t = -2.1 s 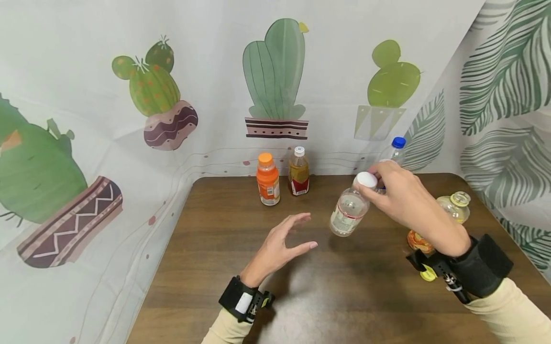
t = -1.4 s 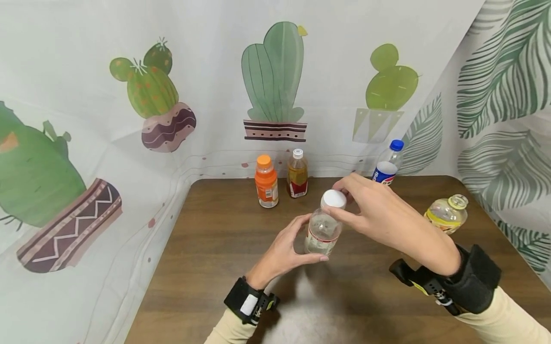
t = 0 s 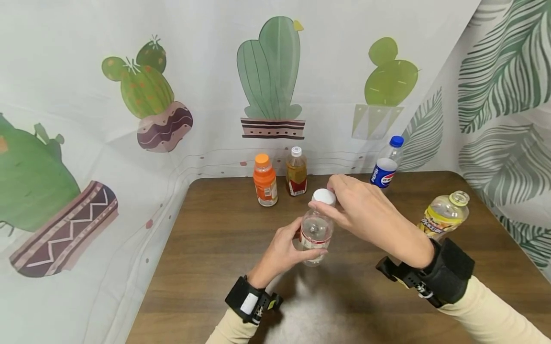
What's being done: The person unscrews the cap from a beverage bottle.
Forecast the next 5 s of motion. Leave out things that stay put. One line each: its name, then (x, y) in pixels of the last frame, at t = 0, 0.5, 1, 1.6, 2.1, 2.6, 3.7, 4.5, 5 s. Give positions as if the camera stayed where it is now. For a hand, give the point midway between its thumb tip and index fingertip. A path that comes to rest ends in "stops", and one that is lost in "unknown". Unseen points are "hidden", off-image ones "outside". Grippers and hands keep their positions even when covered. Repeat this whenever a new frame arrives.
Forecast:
white bottle cap: (324, 198) (326, 201) (327, 201) (330, 201) (328, 200) (331, 204) stops

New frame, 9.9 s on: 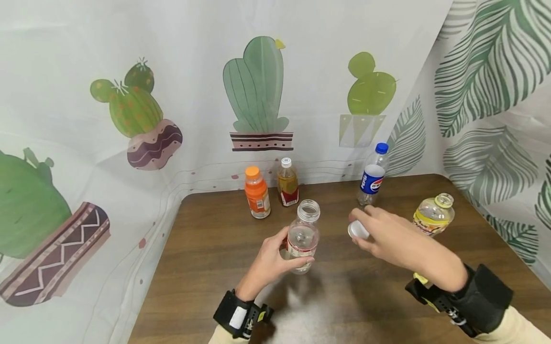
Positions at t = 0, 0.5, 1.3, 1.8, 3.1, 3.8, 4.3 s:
clear bottle with red-trimmed label: (303, 240) (302, 239) (303, 239) (302, 238) (308, 240) (319, 234) (354, 223)
white bottle cap: (357, 230) (361, 254) (369, 268) (370, 271) stops
left hand: (304, 243) (305, 244) (305, 243) (305, 243) (310, 242) (306, 237) (297, 234)
right hand: (347, 232) (353, 252) (362, 266) (364, 268) (305, 218) (319, 207) (355, 198)

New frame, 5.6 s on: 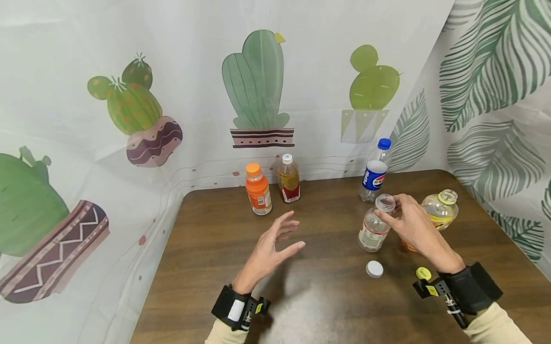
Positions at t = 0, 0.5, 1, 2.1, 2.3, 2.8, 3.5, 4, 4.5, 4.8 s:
clear bottle with red-trimmed label: (375, 227) (348, 229) stops
Pepsi bottle with blue label: (375, 174) (375, 174) (375, 174) (370, 174) (371, 173) (366, 171) (343, 178) (323, 214) (312, 242) (308, 244)
blue bottle cap: (384, 143) (384, 143) (384, 143) (382, 140) (382, 140) (380, 136) (360, 140) (338, 175) (320, 206) (315, 208)
left hand: (294, 228) (294, 228) (293, 228) (291, 230) (291, 231) (290, 229) (290, 229) (295, 232) (307, 242) (309, 245)
right hand: (380, 208) (385, 194) (402, 154) (377, 142) (377, 144) (373, 140) (350, 146) (327, 181) (310, 213) (305, 212)

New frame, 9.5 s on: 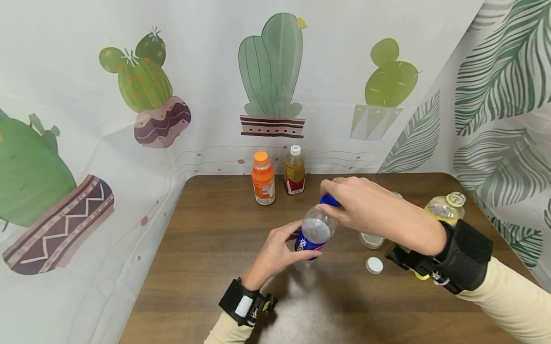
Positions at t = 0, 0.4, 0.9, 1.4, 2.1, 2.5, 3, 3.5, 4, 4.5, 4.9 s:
Pepsi bottle with blue label: (313, 236) (313, 237) (312, 236) (312, 236) (313, 236) (312, 236) (313, 236) (314, 236) (308, 234) (295, 229) (296, 227)
blue bottle cap: (330, 201) (328, 203) (326, 206) (331, 202) (330, 205) (329, 208) (329, 203) (333, 203) (339, 195) (339, 232) (326, 256)
left hand: (312, 237) (313, 237) (311, 237) (312, 237) (312, 237) (312, 238) (312, 238) (313, 238) (309, 236) (296, 230) (297, 229)
right hand: (318, 206) (318, 211) (317, 193) (322, 208) (322, 212) (325, 213) (318, 197) (323, 208) (326, 202) (331, 236) (322, 257)

